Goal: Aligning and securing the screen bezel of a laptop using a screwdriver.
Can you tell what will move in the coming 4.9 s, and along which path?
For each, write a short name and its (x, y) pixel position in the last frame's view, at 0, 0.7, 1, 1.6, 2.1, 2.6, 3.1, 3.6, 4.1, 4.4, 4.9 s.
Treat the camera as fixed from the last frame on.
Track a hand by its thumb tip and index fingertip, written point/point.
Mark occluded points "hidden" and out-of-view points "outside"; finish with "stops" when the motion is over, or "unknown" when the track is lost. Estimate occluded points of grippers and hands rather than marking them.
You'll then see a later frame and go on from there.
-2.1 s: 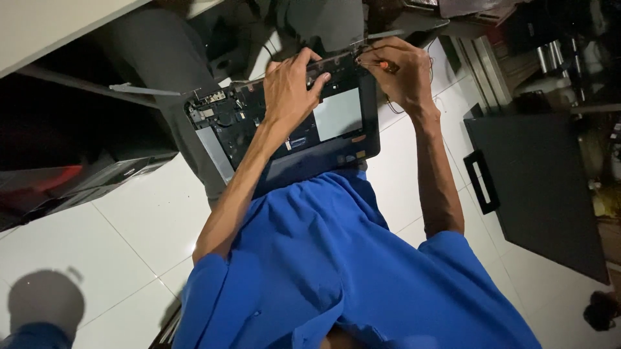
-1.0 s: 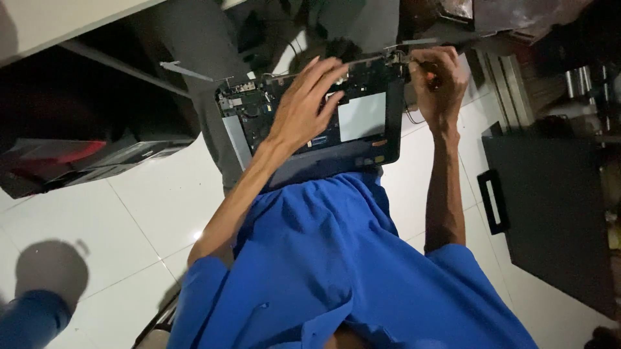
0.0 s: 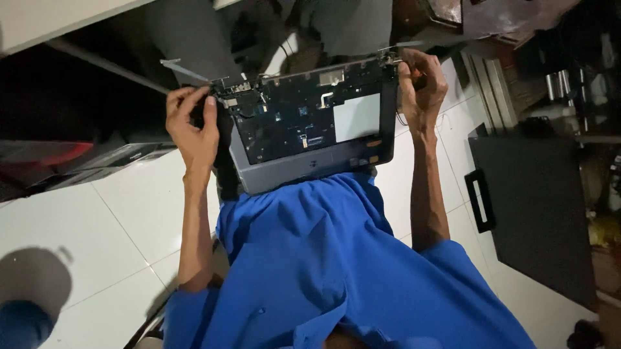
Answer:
small orange-handled screwdriver: hidden (289, 97) (242, 99) (230, 98) (238, 95) (241, 98) (240, 101) (245, 92) (247, 93) stops
small silver metal bracket: (397, 62) (268, 95) (219, 98) (213, 97) (224, 92) (218, 91) (220, 87) (223, 87) (223, 89) stops
left hand: (208, 98)/(208, 87) (211, 105)/(208, 88) (205, 110)/(206, 92) (209, 107)/(210, 89) (213, 107)/(214, 91) (222, 101)/(216, 85) (217, 93)/(220, 86) (219, 92)/(221, 83) (220, 95)/(221, 85) (221, 95)/(222, 85) (217, 98)/(220, 84)
right hand: (403, 65)/(405, 56) (277, 97)/(276, 90) (227, 98)/(225, 89) (219, 97)/(212, 90) (232, 93)/(223, 84) (235, 94)/(225, 86) (236, 90)/(225, 86) (231, 85)/(230, 81) (230, 91)/(229, 84) (239, 90)/(233, 86) (238, 91)/(234, 85)

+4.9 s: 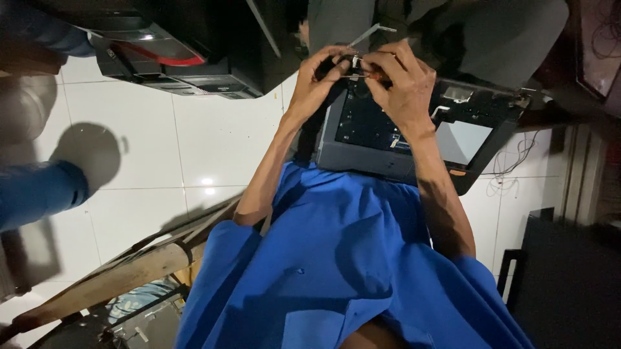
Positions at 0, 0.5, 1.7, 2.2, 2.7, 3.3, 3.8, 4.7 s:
small orange-handled screwdriver: (373, 75) (400, 50) (379, 44) (382, 43) (383, 25) (379, 15) (382, 17) (387, 20)
small silver metal bracket: (355, 61) (385, 33) hidden hidden hidden hidden hidden hidden
left hand: (346, 64)/(355, 53) (341, 61)/(350, 59) (345, 57)/(351, 59) (350, 55)/(354, 53) (348, 42)/(357, 41) (346, 40)/(356, 29) (344, 46)/(351, 20) (344, 54)/(353, 46)
right hand: (367, 66)/(370, 58) (385, 37)/(390, 37) (364, 44)/(369, 44) (365, 46)/(365, 38) (364, 32)/(367, 27) (360, 40)/(362, 44) (362, 40)/(358, 39) (367, 46)/(368, 43)

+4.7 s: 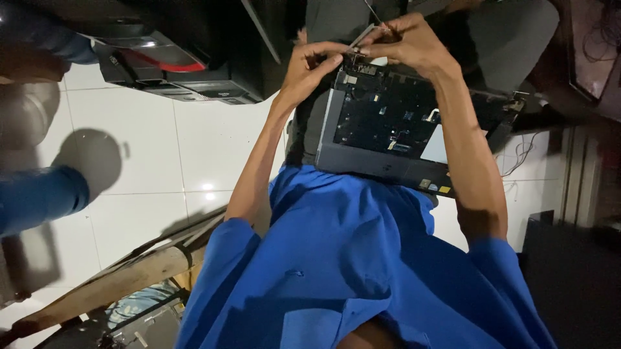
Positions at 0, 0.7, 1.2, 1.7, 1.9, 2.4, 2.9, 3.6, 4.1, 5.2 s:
left hand: (341, 58)/(349, 50) (350, 63)/(350, 51) (349, 64)/(352, 54) (352, 66)/(353, 54) (351, 65)/(351, 53) (351, 63)/(352, 56) (351, 66)/(353, 54) (344, 61)/(350, 53) (349, 66)/(350, 55) (349, 66)/(353, 54)

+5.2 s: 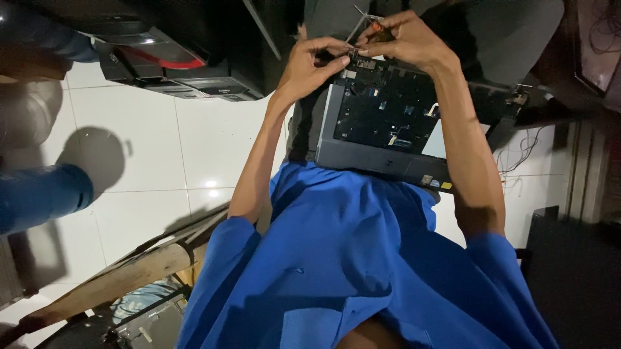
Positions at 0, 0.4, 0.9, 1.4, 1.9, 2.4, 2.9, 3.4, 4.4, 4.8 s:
small orange-handled screwdriver: (376, 26) (374, 28) (372, 27) (371, 23) (369, 27) (368, 25) (365, 31) (366, 26) (405, 74) (407, 89)
silver laptop hinge arm: (357, 28) (358, 30) (357, 31) (357, 31) (358, 31) (360, 37) stops
left hand: (348, 61)/(352, 48) (342, 55)/(350, 48) (349, 60)/(351, 52) (349, 60)/(350, 52) (346, 61)/(349, 49) (341, 59)/(348, 48) (340, 61)/(347, 54) (341, 61)/(347, 54) (338, 67)/(349, 56) (335, 65)/(349, 57)
right hand: (364, 51)/(358, 44) (363, 52)/(360, 43) (362, 47)/(359, 49) (361, 48)/(352, 45) (361, 45)/(361, 51) (362, 48)/(361, 50) (364, 53)/(352, 50) (367, 47)/(351, 44) (393, 69)/(393, 61) (394, 81)/(396, 73)

